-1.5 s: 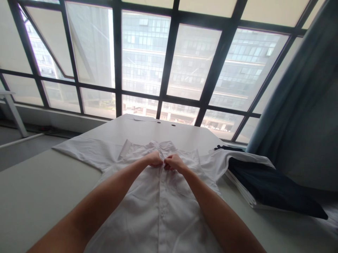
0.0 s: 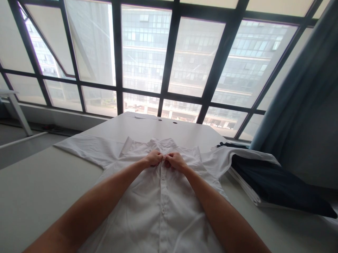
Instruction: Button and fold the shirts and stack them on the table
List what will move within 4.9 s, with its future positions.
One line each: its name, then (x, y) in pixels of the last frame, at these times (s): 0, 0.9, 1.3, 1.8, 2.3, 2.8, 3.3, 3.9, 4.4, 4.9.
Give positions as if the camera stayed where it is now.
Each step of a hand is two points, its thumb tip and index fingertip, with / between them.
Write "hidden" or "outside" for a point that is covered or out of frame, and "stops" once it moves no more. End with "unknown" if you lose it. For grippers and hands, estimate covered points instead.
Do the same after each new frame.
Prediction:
white button-up shirt: (162, 191) (162, 191) (161, 195) (161, 183) (160, 188) stops
left hand: (163, 157)/(161, 161) (165, 157)/(163, 160) (158, 162)/(158, 158) (152, 146)/(161, 140) (154, 144)/(151, 148) (155, 147)/(153, 147) (153, 144)/(155, 142) (152, 141)/(151, 136) (154, 142)/(152, 146) (163, 143)/(163, 142)
right hand: (166, 158)/(166, 162) (166, 158)/(167, 162) (170, 162)/(173, 161) (170, 148)/(165, 140) (175, 147)/(174, 149) (175, 147)/(176, 150) (178, 144)/(178, 147) (180, 150)/(180, 145) (182, 148)/(180, 141) (180, 147)/(180, 142)

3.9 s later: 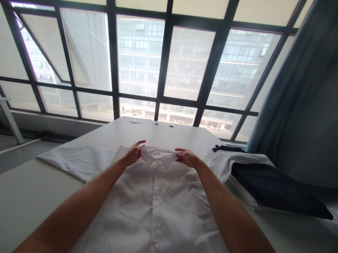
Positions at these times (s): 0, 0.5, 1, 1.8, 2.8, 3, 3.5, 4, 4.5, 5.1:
white button-up shirt: (156, 197) (156, 197) (156, 196) (157, 198) (155, 195) (156, 196) (156, 196) (155, 195) (157, 192) (157, 189)
left hand: (146, 146)/(146, 141) (148, 147)/(146, 151) (157, 149)/(157, 147) (160, 161)/(164, 160) (143, 150)/(146, 151) (147, 149)/(147, 149) (146, 146)/(147, 147) (130, 156)/(131, 154) (146, 152)/(149, 146) (151, 155)/(152, 149)
right hand: (175, 154)/(175, 150) (176, 152)/(175, 146) (175, 152)/(174, 147) (171, 147)/(172, 146) (175, 147)/(173, 148) (161, 151)/(163, 150) (159, 157)/(160, 158) (182, 160)/(182, 158) (170, 153)/(169, 146) (156, 156)/(157, 149)

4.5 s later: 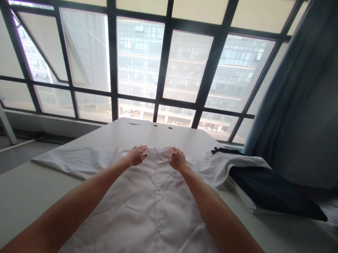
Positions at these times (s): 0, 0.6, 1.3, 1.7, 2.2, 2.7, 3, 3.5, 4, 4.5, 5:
white button-up shirt: (157, 195) (157, 193) (153, 196) (154, 197) (156, 216) (155, 219) (156, 218) (155, 223) (156, 201) (156, 204) (150, 212)
left hand: (145, 155)/(148, 148) (151, 157)/(151, 151) (94, 146)/(84, 147) (80, 150)/(76, 153) (132, 189)/(144, 184) (117, 166)/(122, 160) (113, 163)/(117, 163) (118, 163)/(116, 163) (129, 152)/(126, 153) (119, 146)/(117, 148) (132, 178)/(130, 168)
right hand: (170, 156)/(169, 148) (156, 158)/(157, 151) (162, 164)/(165, 160) (168, 166)/(172, 167) (182, 163)/(173, 168) (196, 200)/(195, 211) (191, 219)/(189, 228) outside outside (213, 248)/(200, 232) outside/(157, 230)

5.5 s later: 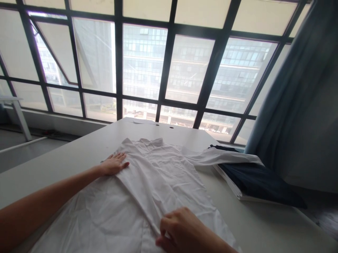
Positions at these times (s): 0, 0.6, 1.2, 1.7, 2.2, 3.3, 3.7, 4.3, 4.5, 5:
white button-up shirt: (149, 191) (150, 186) (153, 184) (153, 184) (154, 182) (150, 193) (153, 185) (153, 182) (154, 182) (156, 183)
left hand: (128, 163)/(126, 155) (135, 148)/(133, 144) (137, 154)/(136, 148) (131, 158)/(130, 152) (132, 155)/(132, 153) (127, 179)/(130, 174) (138, 195)/(147, 172) (142, 197)/(148, 174) (143, 193)/(146, 172) unknown
right hand: (157, 240)/(166, 239) (155, 238)/(152, 197) (158, 217)/(157, 189) (233, 146)/(229, 152) (218, 128)/(222, 122) (166, 173)/(165, 174) (164, 157)/(166, 152) (163, 157)/(164, 150) (151, 170)/(152, 159) (177, 149)/(179, 147)

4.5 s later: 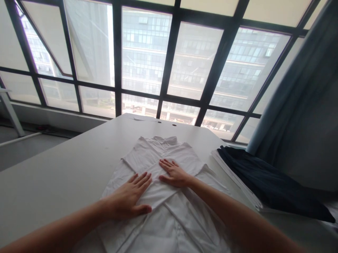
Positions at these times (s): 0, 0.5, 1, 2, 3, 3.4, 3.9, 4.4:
white button-up shirt: (163, 191) (161, 187) (166, 188) (171, 188) (179, 197) (174, 196) (178, 213) (168, 218)
right hand: (158, 177)/(158, 163) (184, 150)/(185, 147) (192, 178)/(193, 170) (221, 197)/(218, 193) (206, 194)/(198, 185) (177, 206)/(176, 201) (183, 224)/(180, 198) (171, 227)/(169, 196)

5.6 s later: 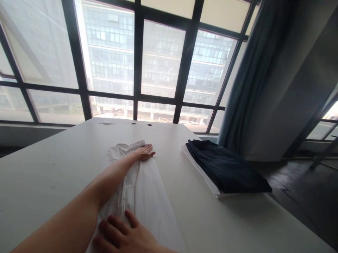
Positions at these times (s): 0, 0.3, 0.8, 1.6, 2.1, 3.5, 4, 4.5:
white button-up shirt: (136, 197) (135, 201) (129, 215) (125, 236) (128, 186) (126, 202) (128, 199) (131, 208)
left hand: (155, 153)/(153, 147) (156, 150)/(155, 144) (110, 188)/(118, 175) outside (93, 174)/(100, 185) (119, 234)/(132, 205) (113, 245)/(126, 208) (116, 181)/(118, 169)
right hand: outside/(93, 239) outside/(90, 238) (118, 220)/(117, 199) (164, 240)/(155, 226) (156, 176)/(157, 188) (133, 209)/(132, 186) (137, 220)/(144, 191) (138, 185)/(144, 170)

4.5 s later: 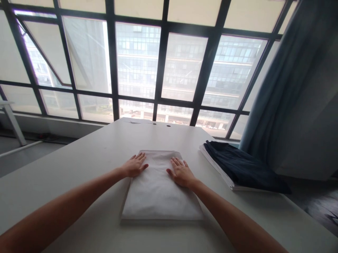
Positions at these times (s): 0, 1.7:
white button-up shirt: (160, 184) (180, 181)
left hand: (150, 163)/(149, 156) (140, 163)/(140, 158)
right hand: (166, 167)/(169, 159) (190, 150)/(191, 151)

